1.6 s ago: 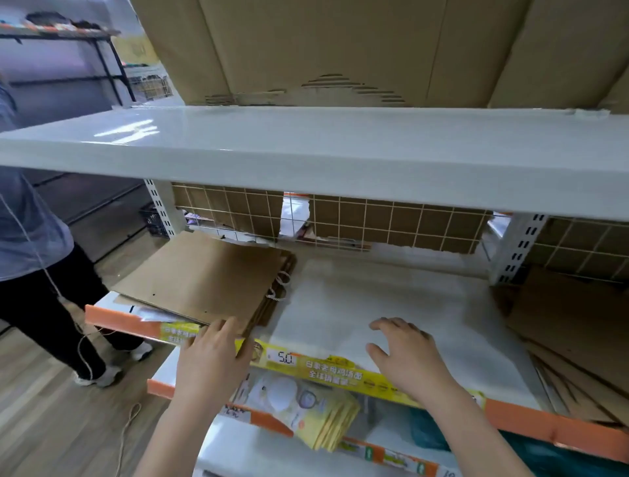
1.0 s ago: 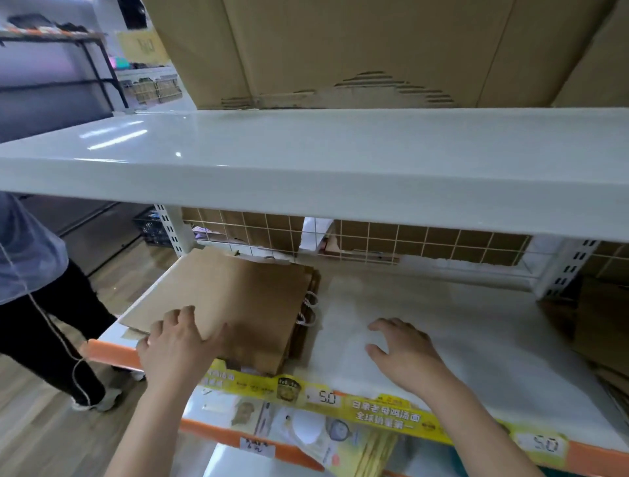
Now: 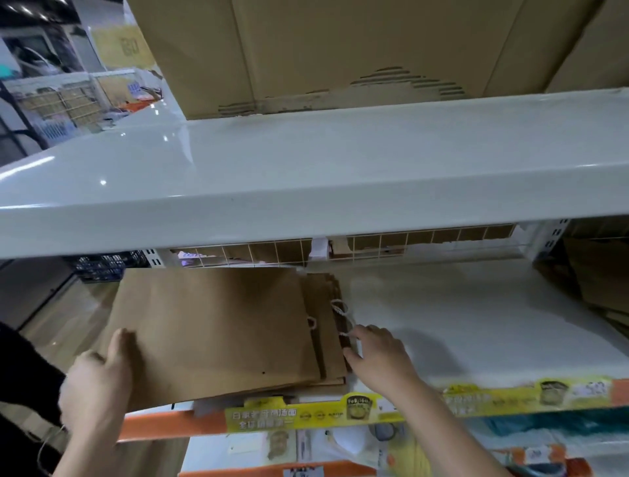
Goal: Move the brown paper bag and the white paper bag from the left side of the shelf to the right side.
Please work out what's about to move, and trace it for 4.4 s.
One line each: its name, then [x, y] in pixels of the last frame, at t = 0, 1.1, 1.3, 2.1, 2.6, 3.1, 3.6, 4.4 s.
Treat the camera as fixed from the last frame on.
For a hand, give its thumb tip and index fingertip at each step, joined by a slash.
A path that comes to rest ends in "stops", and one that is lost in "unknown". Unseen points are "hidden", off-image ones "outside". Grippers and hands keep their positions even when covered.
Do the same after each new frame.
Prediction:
brown paper bag: [211, 332] [259, 331] [225, 310] [184, 334] [268, 316] [402, 320] [543, 326] outside
translucent white paper bag: [339, 313] [339, 313] [339, 313] [300, 301] [403, 297] [571, 317] outside outside
left hand: [119, 327]/[115, 371] [193, 328]/[170, 348] [149, 321]/[139, 342] [89, 351]/[90, 341] [187, 327]/[190, 315] [315, 339]/[320, 349] [455, 330]/[444, 321] [566, 285]/[559, 284]
right hand: [346, 342]/[347, 331] [357, 340]/[366, 328] [355, 339]/[368, 329] [303, 333]/[311, 323] [434, 334]/[429, 312] [618, 372]/[620, 355] outside outside

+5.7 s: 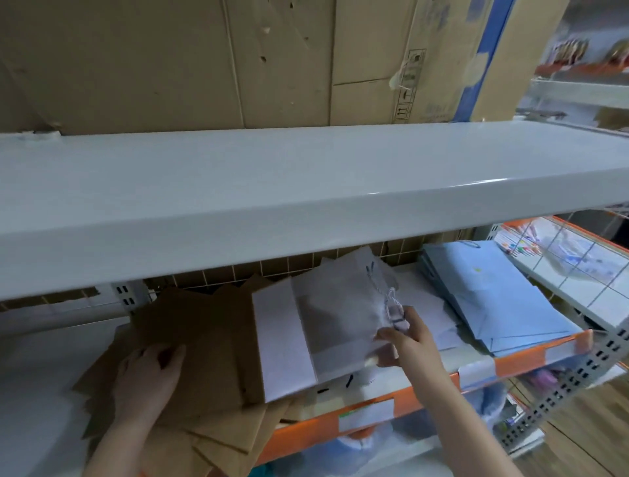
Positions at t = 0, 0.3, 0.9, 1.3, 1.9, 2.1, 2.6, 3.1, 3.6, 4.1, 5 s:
translucent white paper bag: [324, 323] [328, 353] [368, 315] [375, 302] stops
left hand: [182, 345]/[176, 345] [282, 313]/[277, 310] [316, 316]/[315, 310] [357, 307]/[346, 296] [334, 317]/[316, 301] [291, 335]/[266, 317] [80, 436]/[62, 411] outside outside outside outside
right hand: [379, 336]/[381, 315] [385, 328]/[375, 303] [404, 306]/[400, 286] [420, 302]/[414, 288] [399, 302]/[395, 286] [374, 308]/[367, 293] [247, 380]/[248, 363] [127, 416]/[136, 389] [35, 411]/[44, 389] outside outside

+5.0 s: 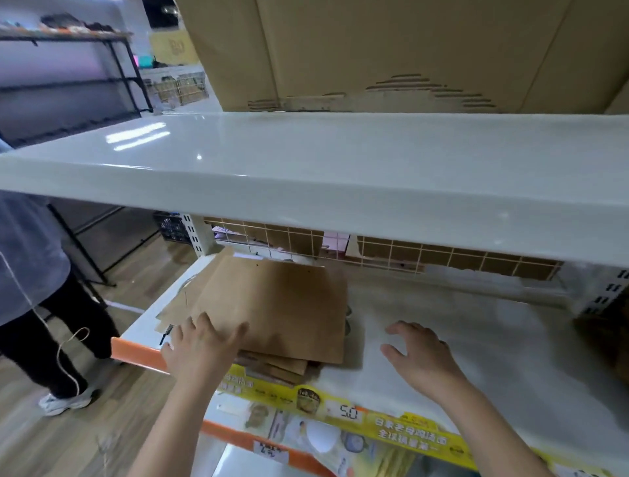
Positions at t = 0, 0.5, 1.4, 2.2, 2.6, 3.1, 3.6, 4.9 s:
brown paper bag: [275, 307] [280, 309] [275, 318] [194, 325] [207, 321] [241, 306] [317, 337] [601, 359]
translucent white paper bag: hidden [185, 237] [185, 237] [213, 259] [211, 261] [260, 303] [456, 401] outside
left hand: [243, 319]/[203, 315] [243, 308]/[203, 304] [215, 285]/[199, 299] [131, 309]/[135, 285] [145, 303]/[150, 278] [188, 292]/[187, 277] [256, 316]/[256, 300] [512, 336]/[499, 305]
right hand: [382, 338]/[384, 324] [345, 335]/[354, 325] [349, 323]/[358, 321] [294, 315]/[320, 310] [306, 316]/[310, 310] [392, 360]/[399, 344] [514, 407]/[517, 392] outside

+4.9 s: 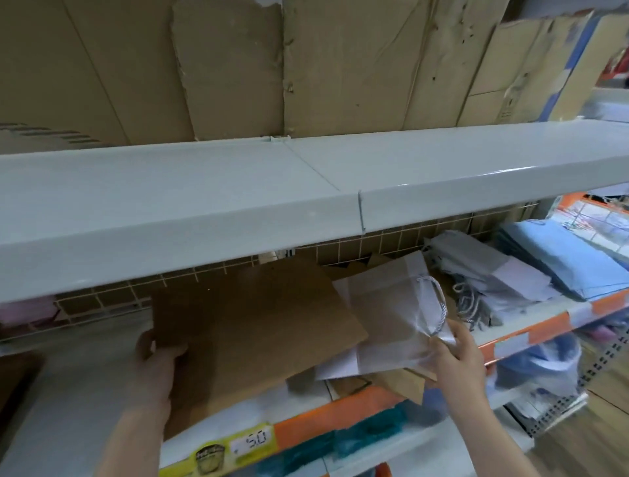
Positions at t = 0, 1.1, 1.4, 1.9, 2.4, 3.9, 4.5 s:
brown paper bag: [251, 334] [363, 319] [369, 319] [374, 314] stops
translucent white paper bag: [388, 317] [514, 256] [506, 247] [487, 253] [496, 254] hidden hidden
left hand: [187, 346]/[173, 322] [336, 318]/[290, 325] [388, 307]/[347, 289] [421, 309]/[383, 297] [426, 311]/[400, 302] [241, 384]/[218, 372] [74, 464]/[50, 450]
right hand: [433, 340]/[432, 322] [545, 268]/[556, 253] [538, 259]/[546, 247] [516, 250]/[520, 244] [501, 267]/[494, 266] [324, 341]/[312, 324] [210, 380]/[206, 359]

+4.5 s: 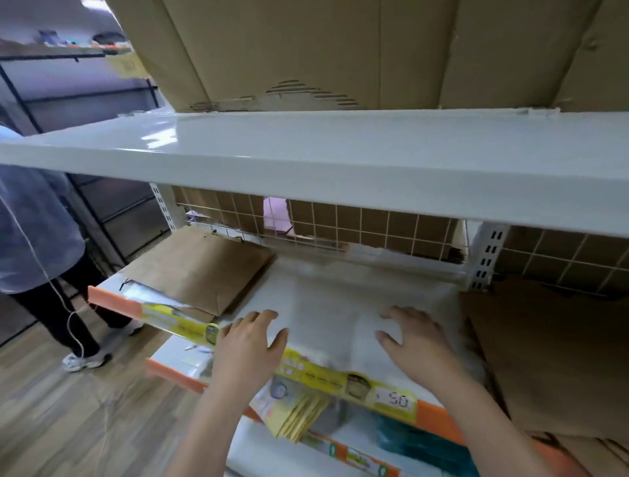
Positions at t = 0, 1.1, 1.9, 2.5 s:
brown paper bag: [197, 269] [197, 269] [191, 264] [136, 259]
left hand: [284, 324]/[275, 309] [162, 269]/[154, 264] [150, 250]/[131, 258] [86, 248]/[78, 251]
right hand: [376, 325]/[377, 308] [255, 295]/[264, 286] [229, 292]/[241, 289] [206, 283]/[239, 279]

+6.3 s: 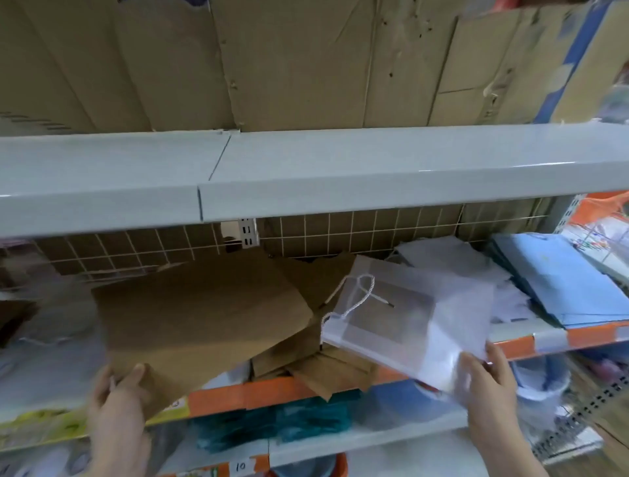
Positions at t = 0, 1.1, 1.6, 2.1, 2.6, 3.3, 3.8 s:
brown paper bag: [197, 325] [327, 299] stops
translucent white paper bag: [408, 320] [468, 266] [453, 268] [460, 264] [460, 264] hidden hidden
left hand: [145, 365]/[132, 362] [339, 311]/[317, 299] [353, 322]/[340, 308] [341, 312]/[330, 302] [252, 326]/[245, 315] [79, 382]/[80, 369] [3, 397]/[8, 386]
right hand: [462, 358]/[462, 342] [509, 283]/[507, 270] [485, 284]/[481, 278] [461, 275]/[467, 261] [366, 306]/[366, 293] [213, 355]/[217, 327] [151, 354]/[155, 337]

